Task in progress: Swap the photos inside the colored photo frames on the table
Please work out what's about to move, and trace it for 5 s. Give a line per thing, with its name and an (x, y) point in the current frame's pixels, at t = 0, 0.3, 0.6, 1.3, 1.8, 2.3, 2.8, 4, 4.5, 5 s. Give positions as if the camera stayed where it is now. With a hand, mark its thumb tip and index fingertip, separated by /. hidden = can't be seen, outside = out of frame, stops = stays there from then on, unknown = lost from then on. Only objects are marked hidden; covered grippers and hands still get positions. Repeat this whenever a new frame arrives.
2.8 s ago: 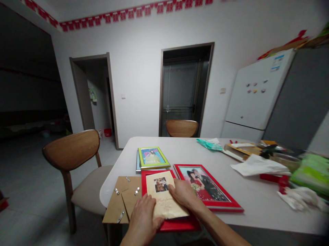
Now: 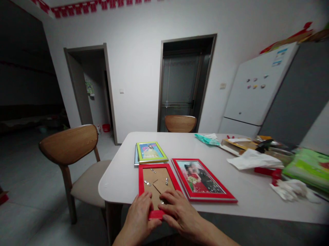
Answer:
red photo frame: (160, 189) (160, 189) (160, 188) (161, 190) (161, 191) (163, 193) (159, 179) (202, 176) stops
brown backing board with stand: (159, 187) (159, 188) (159, 188) (160, 188) (159, 191) (161, 192) (158, 178) hidden hidden hidden
lime green photo frame: (151, 152) (151, 152) (151, 152) (151, 152) (151, 152) (151, 152) (151, 152) (151, 152) (151, 153) (149, 172)
blue photo of woman in gown with cream back: (151, 151) (151, 151) (151, 151) (151, 151) (151, 151) (151, 151) (151, 151) (151, 151) (151, 152) (148, 171)
left hand: (158, 224)/(155, 209) (157, 224)/(155, 206) (158, 223)/(154, 204) (156, 225)/(152, 195) (156, 228)/(151, 198) (158, 233)/(156, 203) (160, 204)/(161, 194) (173, 194)/(169, 179) (152, 186)/(150, 173) (158, 199)/(157, 184)
right hand: (163, 216)/(159, 213) (166, 195)/(162, 189) (166, 183)/(168, 187) (149, 185)/(147, 187) (153, 173)/(152, 173) (156, 169)/(155, 172) (175, 172)/(171, 170) (187, 164)/(185, 160) (152, 168)/(151, 163) (166, 176)/(165, 166)

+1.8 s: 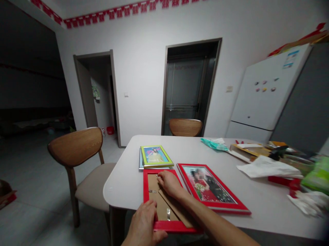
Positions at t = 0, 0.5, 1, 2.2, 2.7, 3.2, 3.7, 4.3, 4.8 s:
red photo frame: (168, 198) (169, 201) (165, 186) (211, 184) stops
brown backing board with stand: (166, 197) (168, 199) (165, 184) hidden hidden hidden hidden hidden hidden
lime green photo frame: (156, 156) (156, 156) (156, 156) (156, 156) (157, 157) (154, 178) (157, 176) (152, 189) (166, 191)
blue photo of woman in gown with cream back: (156, 155) (156, 155) (156, 155) (156, 155) (156, 157) (154, 177) (156, 174) hidden hidden
brown backing board with stand: hidden hidden hidden hidden hidden hidden hidden (151, 188) (164, 190)
left hand: (162, 238)/(157, 205) (164, 244)/(162, 210) (168, 213)/(168, 201) (180, 202)/(175, 186) (157, 192)/(155, 179) (165, 206)/(163, 190) (159, 206)/(158, 183) (148, 207)/(136, 186) (154, 219)/(149, 193)
right hand: (159, 179)/(157, 178) (161, 174)/(160, 177) (182, 178)/(178, 176) (194, 171)/(192, 166) (158, 173)/(156, 167) (172, 182)/(171, 172) (173, 179)/(166, 169) (163, 228)/(154, 202) (164, 224)/(160, 212)

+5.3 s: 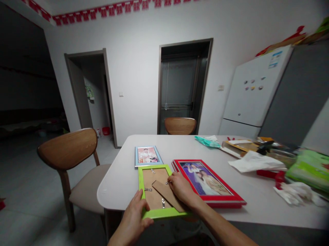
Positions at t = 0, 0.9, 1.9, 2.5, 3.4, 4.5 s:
lime green photo frame: (160, 189) (157, 190) (161, 192) (162, 195) (166, 194) (163, 194)
brown backing board with stand: (159, 189) (155, 188) (159, 191) (160, 194) (159, 187) (116, 193)
left hand: (148, 222)/(150, 213) (143, 222)/(144, 213) (146, 225)/(148, 214) (148, 228)/(149, 216) (149, 207)/(144, 186) (147, 213)/(149, 198)
right hand: (170, 181)/(169, 185) (158, 204)/(156, 207) (149, 184)/(149, 185) (155, 175)/(153, 177) (161, 188)/(160, 186) (177, 186)/(173, 176)

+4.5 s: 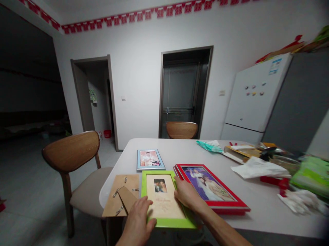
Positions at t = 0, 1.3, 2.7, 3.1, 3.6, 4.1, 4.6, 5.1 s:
blue photo of woman in gown with cream back: (164, 195) (142, 196) (143, 177) (169, 191) (164, 193) (161, 195) (162, 194) hidden
brown backing board with stand: (122, 195) (122, 195) (122, 195) (122, 195) (122, 195) (125, 194) (121, 190) (159, 194)
left hand: (150, 217)/(151, 201) (132, 213)/(130, 197) (139, 188)/(140, 179) (151, 205)/(146, 189) (159, 227)/(159, 216) (128, 223)/(131, 198) (118, 205)/(120, 194) (152, 210)/(158, 197)
right hand: (179, 191)/(175, 180) (176, 191)/(171, 182) (156, 182)/(155, 177) (176, 181)/(169, 173) (170, 180)/(167, 179) (158, 188)/(157, 183) (129, 207)/(125, 197) (177, 206)/(169, 196)

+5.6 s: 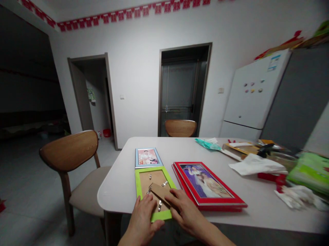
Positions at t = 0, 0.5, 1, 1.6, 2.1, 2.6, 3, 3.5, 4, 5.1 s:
lime green photo frame: (154, 192) (153, 189) (154, 191) (154, 192) (153, 192) (157, 194) (157, 196) (157, 197) (157, 195) (201, 178)
left hand: (160, 222)/(159, 204) (149, 221)/(151, 209) (148, 220)/(150, 199) (148, 221)/(150, 200) (148, 222)/(151, 204) (149, 227)/(151, 201) (149, 231)/(151, 205) (147, 232)/(152, 207) (161, 229)/(165, 214) (185, 199)/(180, 184)
right hand: (173, 207)/(165, 201) (157, 215)/(152, 211) (163, 198)/(158, 192) (165, 187)/(163, 188) (146, 194)/(143, 192) (149, 185)/(147, 185) (150, 177)/(151, 180) (153, 174)/(154, 175) (171, 169)/(167, 168) (200, 168)/(196, 163)

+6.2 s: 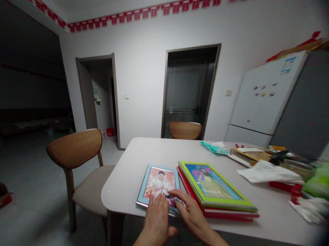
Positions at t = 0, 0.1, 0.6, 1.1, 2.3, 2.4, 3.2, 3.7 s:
light blue photo frame: (160, 188) (160, 191) (154, 183) (155, 192) (159, 194) stops
left hand: (173, 228)/(169, 201) (172, 224)/(171, 202) (146, 190)/(137, 177) (147, 217)/(143, 199) (149, 222)/(150, 208) (149, 222)/(150, 204) (148, 222)/(148, 200) (148, 222)/(148, 200)
right hand: (176, 203)/(167, 196) (179, 197)/(172, 190) (162, 194)/(159, 184) (161, 206)/(157, 197) (151, 180)/(151, 181) (154, 176)/(154, 177) (170, 187)/(166, 188) (168, 183)/(165, 184)

